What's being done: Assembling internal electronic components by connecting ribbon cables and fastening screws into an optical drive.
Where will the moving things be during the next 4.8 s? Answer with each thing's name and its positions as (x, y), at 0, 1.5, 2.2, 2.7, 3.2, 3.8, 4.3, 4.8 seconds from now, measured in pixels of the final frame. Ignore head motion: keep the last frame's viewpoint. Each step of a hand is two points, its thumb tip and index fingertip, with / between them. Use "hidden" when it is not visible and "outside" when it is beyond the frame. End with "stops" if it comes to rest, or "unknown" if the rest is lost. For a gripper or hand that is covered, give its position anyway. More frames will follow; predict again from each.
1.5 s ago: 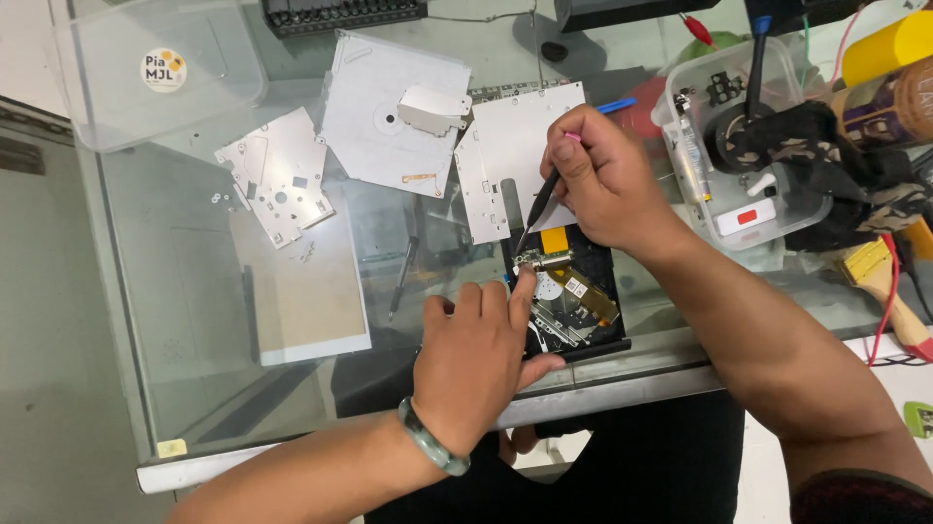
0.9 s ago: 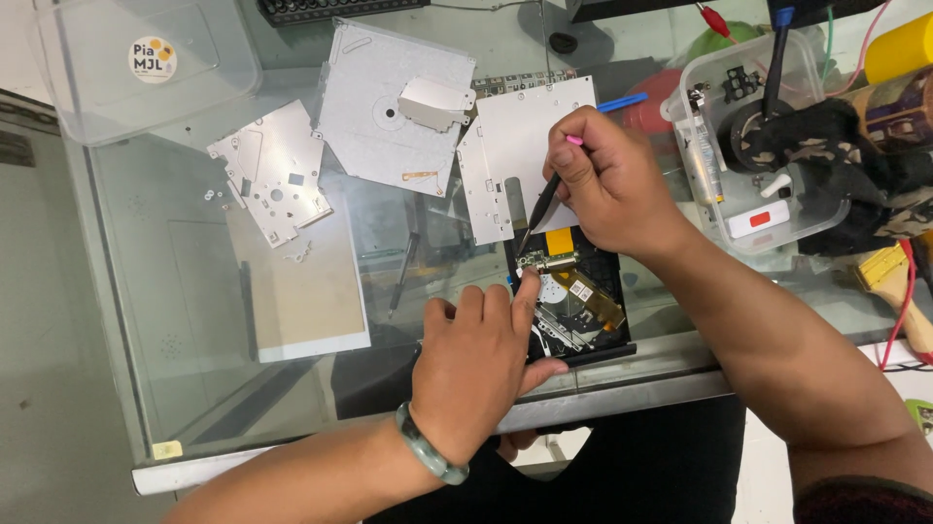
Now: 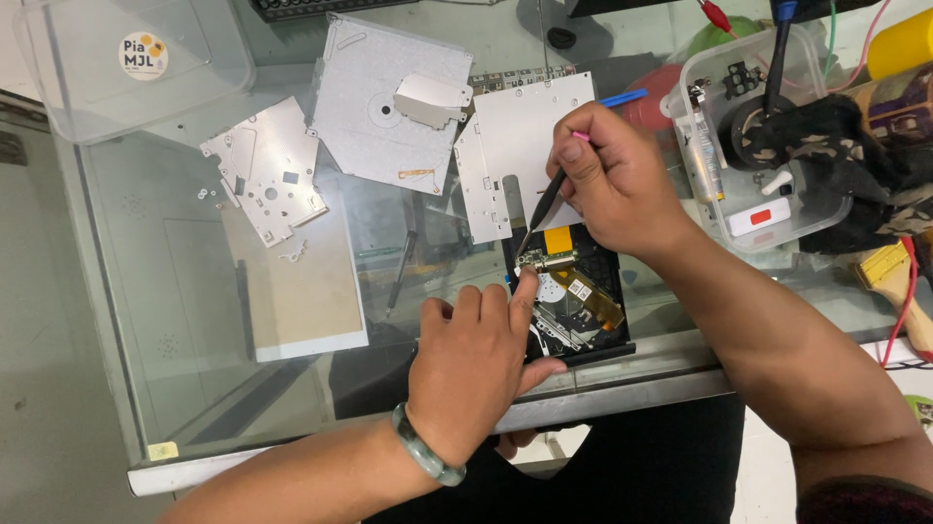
black screwdriver with pink cap: (550, 194) (565, 200) (565, 202) (565, 202) (566, 201) (566, 200) (566, 199) (576, 172)
right hand: (565, 140)/(562, 159) (586, 148)/(581, 168) (586, 151)/(579, 169) (585, 151)/(579, 169) (583, 148)/(581, 170) (587, 150)/(581, 169) (584, 151)/(579, 169) (613, 128)/(619, 143)

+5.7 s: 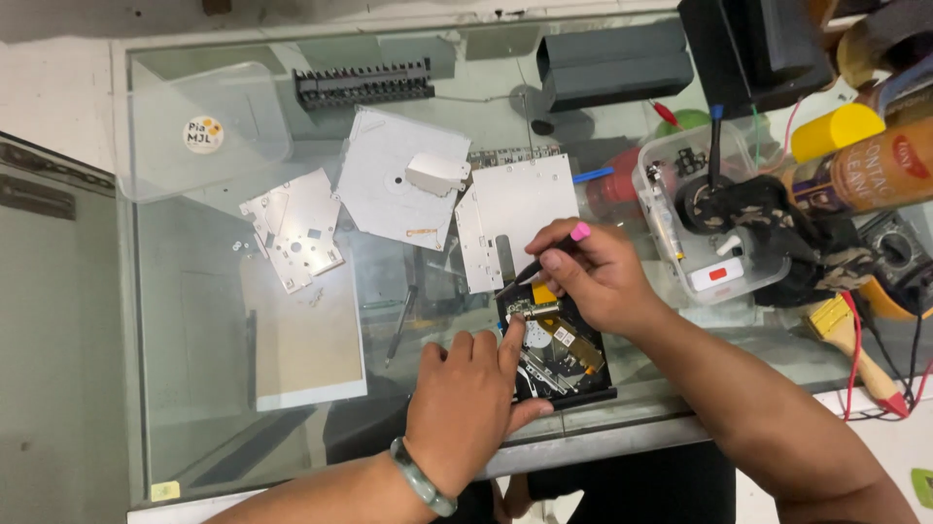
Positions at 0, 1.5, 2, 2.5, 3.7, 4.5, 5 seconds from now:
black screwdriver with pink cap: (539, 265) (542, 277) (539, 278) (542, 289) (535, 309) (515, 315) (519, 304)
left hand: (549, 410)/(516, 318) (550, 410)/(514, 318) (550, 410)/(516, 318) (550, 411)/(515, 321) (550, 411)/(504, 330) (549, 329)/(515, 312) (529, 306)/(523, 298)
right hand: (547, 255)/(533, 250) (541, 277)/(531, 278) (538, 279)/(528, 280) (536, 295)/(528, 293) (491, 304)/(546, 314) (514, 304)/(520, 324) (537, 303)/(541, 275)

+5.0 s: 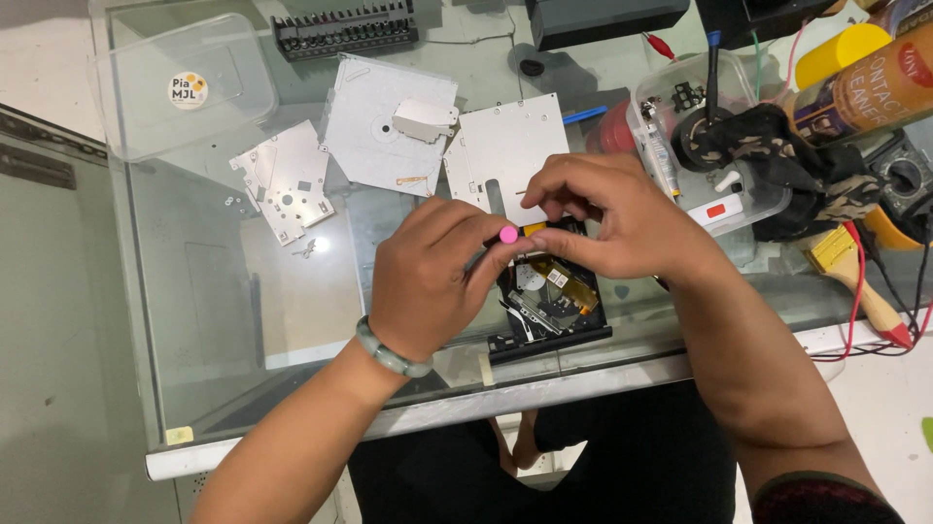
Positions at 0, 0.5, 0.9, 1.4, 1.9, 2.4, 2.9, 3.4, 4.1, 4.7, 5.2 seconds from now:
black screwdriver with pink cap: (507, 239) (512, 239) (517, 243) (515, 241) (518, 238) (525, 235) (537, 219) (542, 201) (535, 219) (529, 226) (519, 236)
left hand: (516, 239)/(510, 231) (516, 241)/(504, 234) (497, 259)/(501, 235) (500, 263)/(496, 243) (498, 259)/(495, 243) (493, 257)/(498, 245) (491, 251)/(501, 243) (494, 262)/(502, 256) (493, 255)/(499, 249) (499, 261)/(501, 251) (503, 261)/(502, 253)
right hand: (527, 238)/(529, 209) (515, 235)/(500, 224) (517, 239)/(509, 233) (519, 233)/(511, 227) (517, 236)/(519, 221) (517, 239)/(529, 218) (542, 207)/(561, 182) (570, 162)/(576, 138) (538, 199)/(542, 179) (529, 211)/(533, 194) (529, 234)/(520, 232)

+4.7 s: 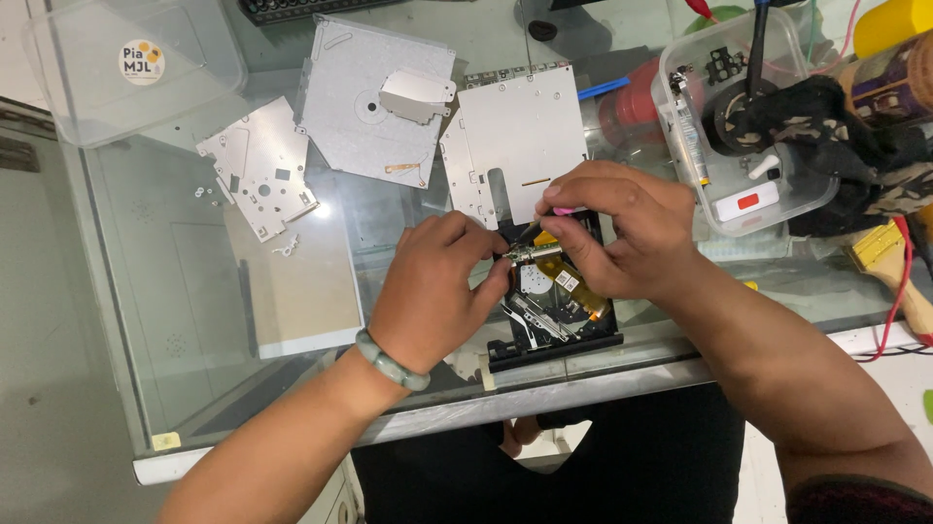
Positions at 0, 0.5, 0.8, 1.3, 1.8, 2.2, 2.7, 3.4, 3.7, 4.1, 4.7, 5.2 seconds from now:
black screwdriver with pink cap: (536, 230) (525, 246) (526, 243) (529, 239) (532, 234) (544, 214) (547, 209) (527, 234) (528, 232) (528, 230) (533, 226) (538, 218)
right hand: (537, 212)/(542, 192) (536, 243)/(526, 240) (512, 262)/(509, 247) (511, 267)/(508, 246) (522, 237)/(523, 204) (548, 199)/(548, 148) (557, 190)/(558, 143) (526, 228)/(521, 204) (515, 246)/(528, 211) (522, 236)/(516, 207) (529, 209)/(527, 181) (532, 204)/(541, 165)

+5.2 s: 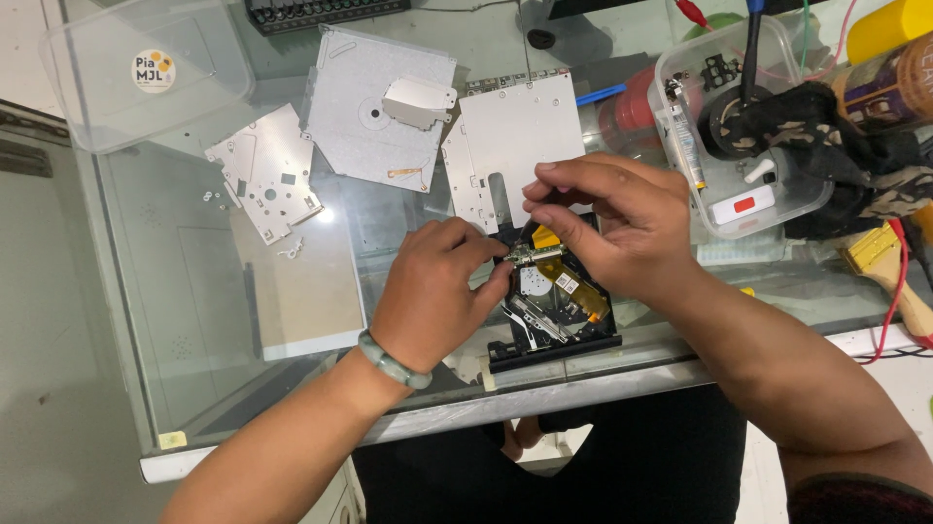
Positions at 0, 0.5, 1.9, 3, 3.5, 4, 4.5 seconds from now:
black screwdriver with pink cap: (535, 220) (557, 199) (564, 188) (566, 188) (568, 190) (568, 191) (579, 171)
left hand: (503, 262)/(505, 253) (511, 262)/(506, 235) (183, 208)/(186, 210) (190, 201)/(213, 194) (204, 194)/(222, 208) (189, 197)/(219, 190) (212, 161)/(219, 157)
right hand: (529, 206)/(537, 169) (567, 177)/(581, 125) (570, 172)/(587, 125) (572, 167)/(589, 124) (574, 169)/(591, 126) (573, 171)/(591, 128) (594, 155)/(621, 124)

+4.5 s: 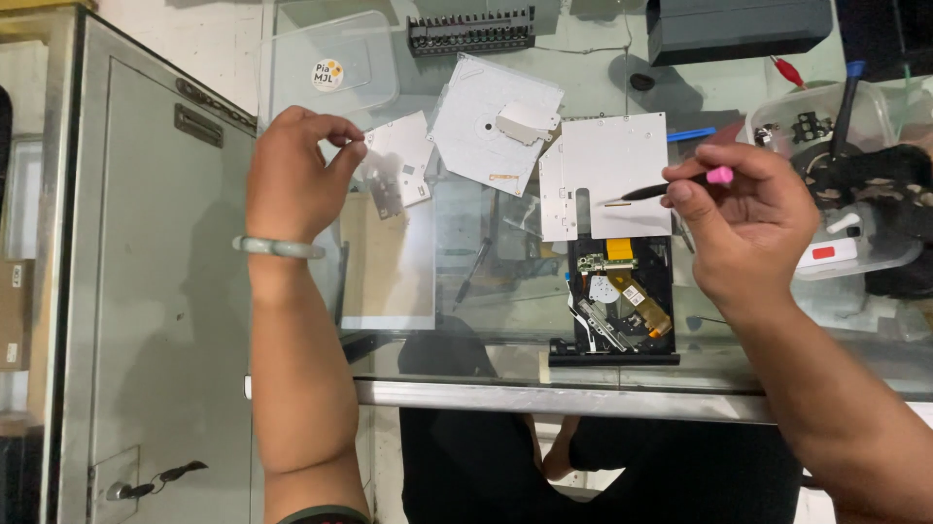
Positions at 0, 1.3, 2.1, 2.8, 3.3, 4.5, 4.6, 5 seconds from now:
black screwdriver with pink cap: (659, 191) (662, 265) (662, 261) (698, 245) (680, 233) (677, 230) stops
tiny screw: (363, 140) (567, 243) (570, 234) (595, 231) hidden hidden hidden hidden
left hand: (357, 144)/(362, 143) (562, 253)/(571, 244) (570, 242)/(574, 237) (562, 232)/(575, 226) (568, 263)/(587, 251) (581, 280)/(566, 284) (573, 279)/(569, 288) (568, 292)/(590, 296)
right hand: (675, 180)/(704, 155) (720, 282)/(756, 270) (703, 279)/(726, 265) (742, 252)/(780, 239) (697, 211)/(717, 177) (703, 202)/(722, 172) (704, 198)/(722, 170) (704, 192)/(720, 165)

